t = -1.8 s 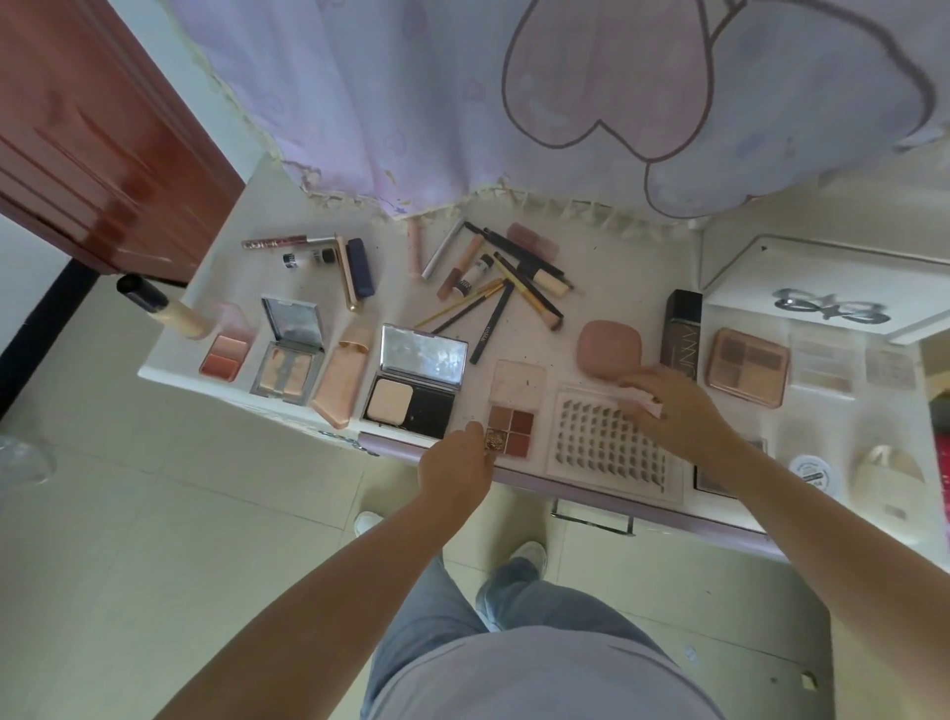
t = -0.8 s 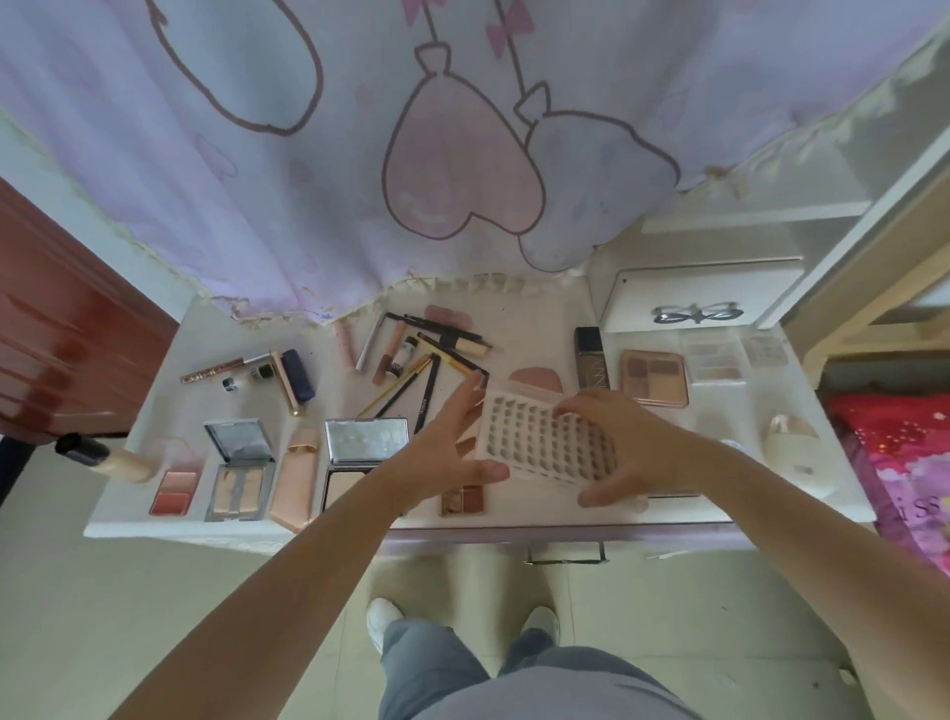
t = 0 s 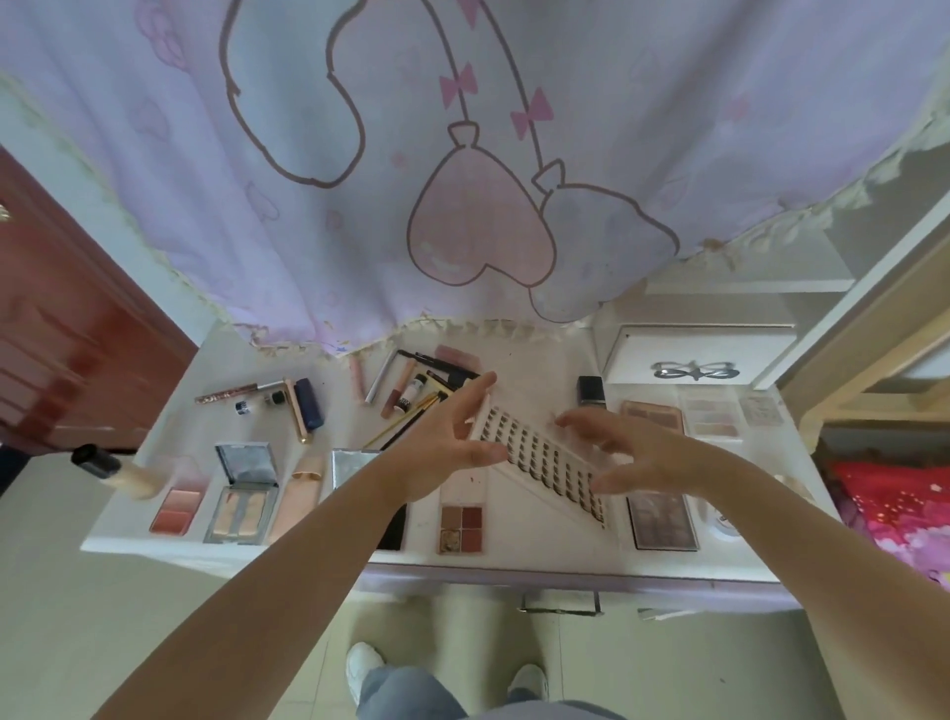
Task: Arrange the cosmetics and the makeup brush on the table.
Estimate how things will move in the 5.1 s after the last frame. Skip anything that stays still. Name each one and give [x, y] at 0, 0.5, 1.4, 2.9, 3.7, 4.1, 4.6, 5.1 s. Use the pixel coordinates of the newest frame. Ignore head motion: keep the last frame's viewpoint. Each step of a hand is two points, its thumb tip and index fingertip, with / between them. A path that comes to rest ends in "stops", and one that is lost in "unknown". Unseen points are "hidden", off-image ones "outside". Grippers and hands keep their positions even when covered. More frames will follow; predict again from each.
false eyelash box: [543, 463] [538, 577] [547, 579] [560, 552] [538, 535] stops
dark nine-pan eyeshadow palette: [662, 521] [662, 521] [662, 521] [662, 521] [661, 520] [666, 517] [609, 518] [612, 512]
foundation bottle with black cap: [591, 393] [591, 393] [591, 393] [570, 389] [572, 373] stops
left hand: [516, 478]/[503, 383] [484, 591]/[497, 528] [502, 617]/[490, 544] [530, 594]/[507, 541] [520, 561]/[505, 534] [526, 532]/[515, 514] [490, 549]/[490, 552] [509, 532]/[496, 518]
right hand: [581, 490]/[541, 426] [596, 452]/[590, 453] [583, 483]/[591, 459] [575, 431]/[566, 396] [653, 571]/[639, 494] [665, 551]/[642, 483] [591, 534]/[585, 494] [598, 533]/[595, 486]

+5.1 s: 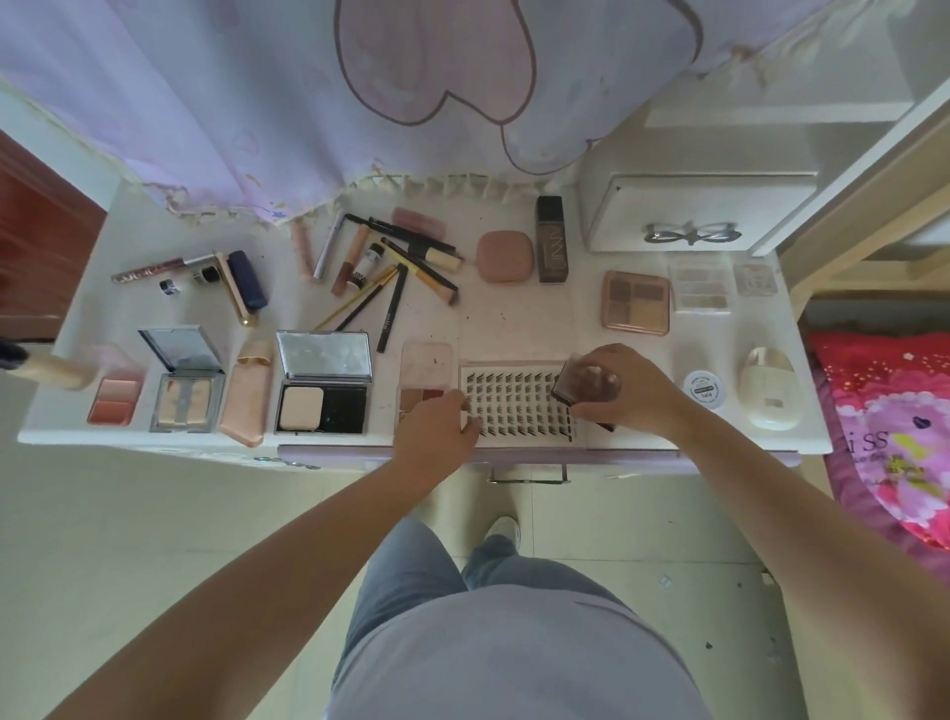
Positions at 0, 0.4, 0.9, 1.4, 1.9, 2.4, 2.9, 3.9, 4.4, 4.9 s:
dark nine-pan eyeshadow palette: [585, 390] [576, 385] [571, 390] [565, 375] [648, 386] [689, 400] [716, 411] stops
round concealer pot: [702, 392] hidden hidden hidden hidden hidden hidden [735, 376] [738, 386] [771, 408]
round lid with black lettering: [702, 387] hidden hidden hidden hidden hidden hidden [757, 370] [759, 376] [790, 399]
left hand: [475, 412]/[463, 399] [542, 424]/[549, 335] [526, 431]/[545, 354] [545, 420]/[573, 347] [595, 433]/[609, 390] [595, 443]/[592, 428] [585, 450]/[581, 434] [682, 357]/[729, 359] [726, 366]/[716, 369] [725, 375]/[732, 403]
right hand: [569, 412]/[569, 364] [563, 432]/[581, 399] [571, 434]/[567, 397] [596, 403]/[589, 376] [649, 323]/[647, 345] [635, 353]/[633, 365] [674, 376]/[661, 347] [768, 396]/[736, 363] [715, 404]/[721, 380] [742, 411]/[752, 422]

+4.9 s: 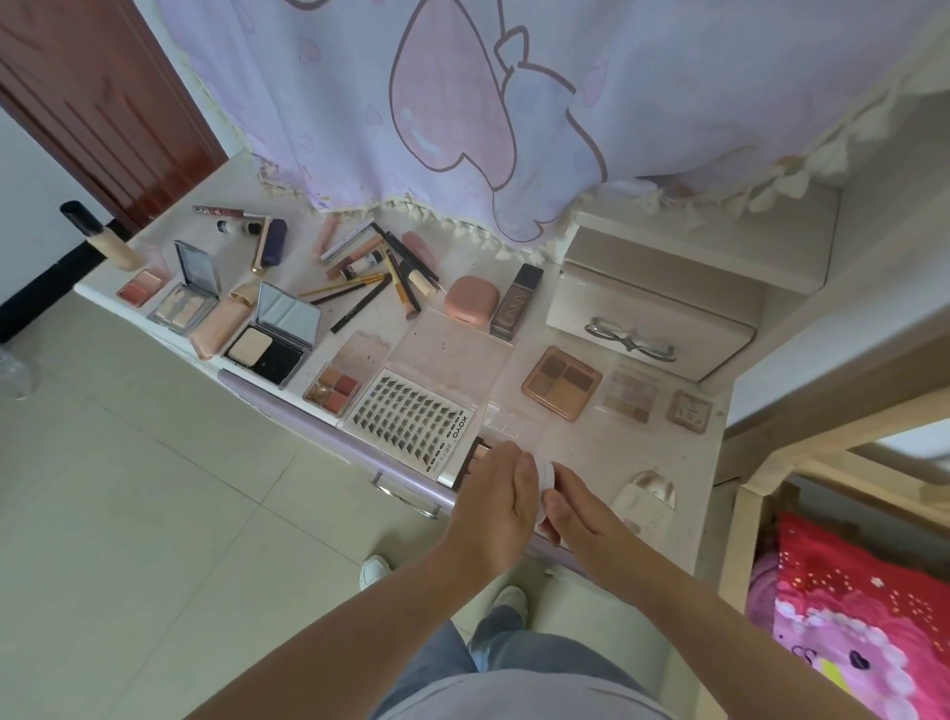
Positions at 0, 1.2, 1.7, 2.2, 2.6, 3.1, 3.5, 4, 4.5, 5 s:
round concealer pot: [539, 487] hidden [527, 508] [550, 525] [548, 512] [542, 499] stops
round lid with black lettering: [548, 481] hidden [559, 501] [578, 476] [569, 463] stops
cream oval bottle: [643, 512] [643, 512] [643, 512] [643, 512] [643, 512] [639, 518] [631, 526] [638, 486] [648, 482] [659, 508]
left hand: [529, 446]/[532, 478] [513, 469]/[536, 505] [512, 486]/[533, 513] [537, 523]/[559, 534] [536, 517]/[556, 529] [545, 541]/[555, 541] [616, 559]/[583, 490] [607, 522]/[603, 485] [626, 504]/[628, 483] [646, 521]/[637, 487]
right hand: [536, 489]/[523, 495] [549, 475]/[550, 508] [546, 516]/[547, 477] [579, 494]/[570, 447] [572, 481]/[564, 431] [637, 481]/[666, 468] [631, 494]/[649, 498] [680, 484]/[665, 496] [681, 460]/[660, 459] [680, 473]/[681, 504]

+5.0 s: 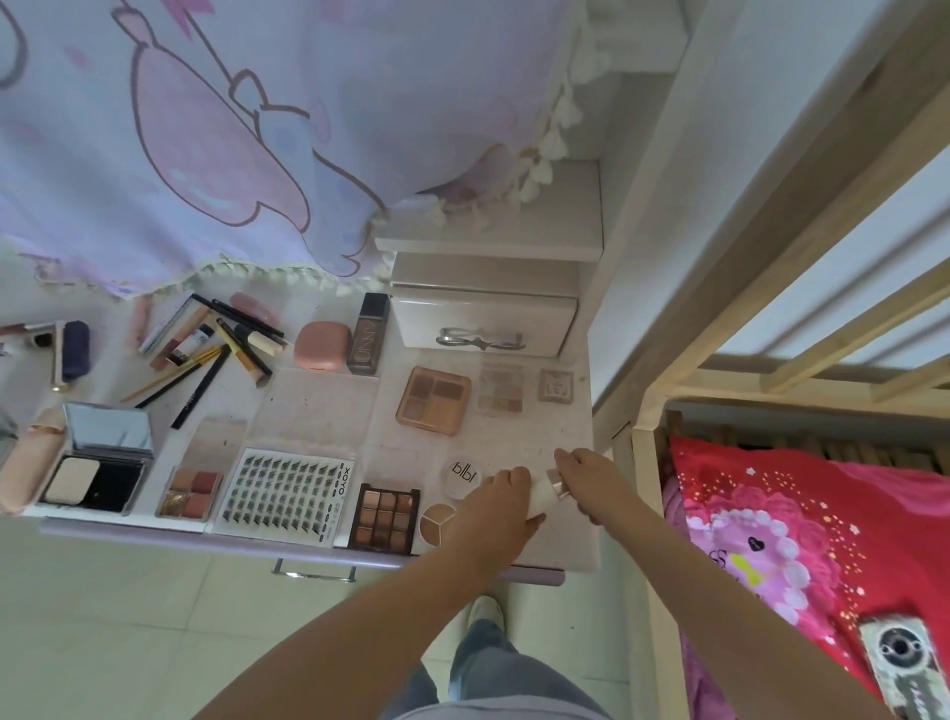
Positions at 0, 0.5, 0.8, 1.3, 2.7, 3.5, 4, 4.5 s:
cream oval bottle: [537, 494] [503, 442] [469, 430] [367, 523] [523, 511] [509, 510] stops
small clear square compact: [555, 386] [555, 386] [555, 386] [555, 386] [555, 386] [551, 387] [570, 379] [574, 332]
left hand: [537, 506]/[523, 477] [525, 451]/[517, 426] [522, 403]/[510, 399] [472, 405]/[459, 415] [519, 523]/[500, 519] [490, 516]/[464, 517] [516, 449]/[501, 436] [561, 368]/[559, 314]
right hand: [554, 450]/[561, 479] [528, 396]/[512, 388] [556, 387]/[550, 390] [539, 357]/[508, 383] [523, 468]/[500, 462] [555, 401]/[551, 380] [561, 400]/[548, 372] [580, 357]/[592, 325]

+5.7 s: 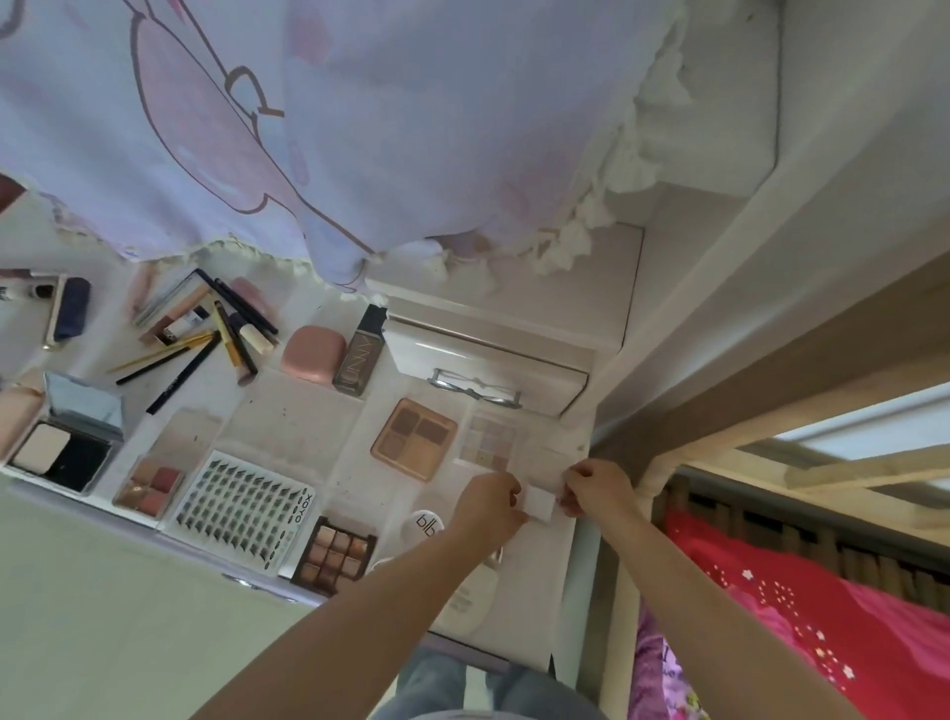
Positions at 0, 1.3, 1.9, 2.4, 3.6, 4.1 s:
clear pastel eyeshadow palette: [487, 444] [508, 499] [490, 503] [490, 514] [466, 506] [482, 486]
left hand: [518, 507]/[514, 484] [468, 603]/[463, 544] [463, 526]/[477, 467] [458, 543]/[463, 467] [450, 521]/[437, 468] [441, 497]/[441, 474]
right hand: [569, 475]/[561, 483] [503, 534]/[505, 489] [495, 548]/[487, 483] [515, 510]/[502, 476] [518, 438]/[513, 448] [517, 440]/[518, 433]

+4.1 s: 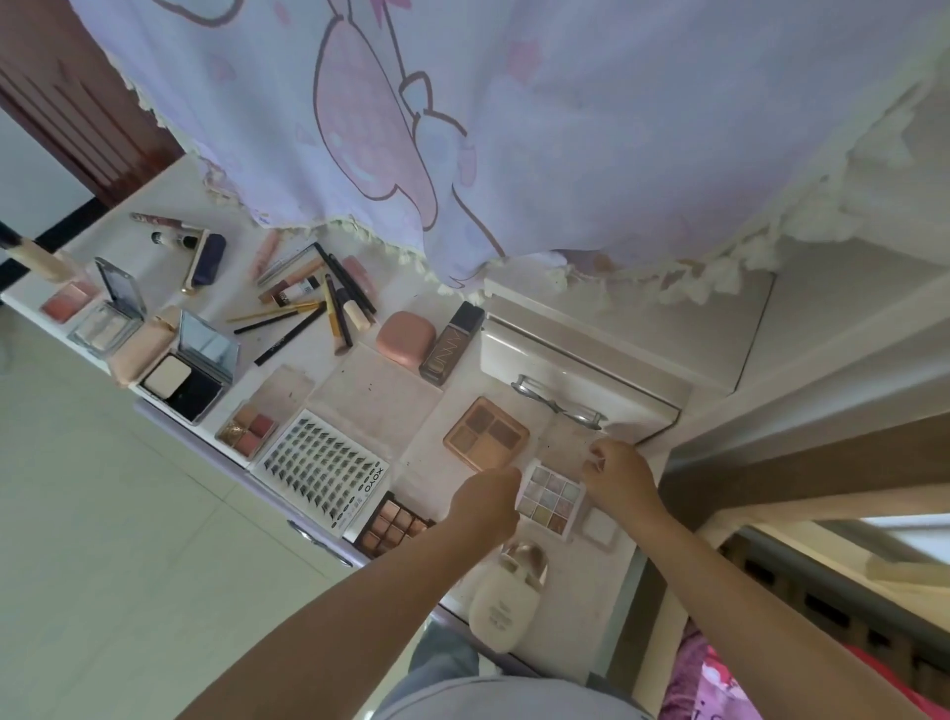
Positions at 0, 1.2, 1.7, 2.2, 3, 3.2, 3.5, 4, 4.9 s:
clear pastel eyeshadow palette: [548, 499] [508, 500] stops
brown contour palette: [485, 435] [418, 384] [420, 414] [416, 437] [469, 448] [476, 470] [482, 474] [474, 473] [474, 473]
foundation bottle with black cap: [451, 343] [451, 343] [451, 343] [451, 343] [451, 343] [451, 343] [451, 343] [457, 329] [398, 376]
left hand: [505, 500]/[506, 478] [402, 412]/[438, 369] [395, 417]/[442, 364] [360, 429]/[435, 390] [435, 458]/[458, 421] [446, 464]/[461, 449] [448, 422]/[461, 410] [449, 362]/[447, 334] [382, 402]/[400, 369]
right hand: [589, 461]/[590, 455] [399, 422]/[407, 373] [366, 434]/[386, 390] [562, 369]/[483, 406] [535, 423]/[522, 419] [536, 431]/[526, 438] [544, 439]/[543, 435] [521, 435]/[518, 427] [396, 342]/[403, 352]

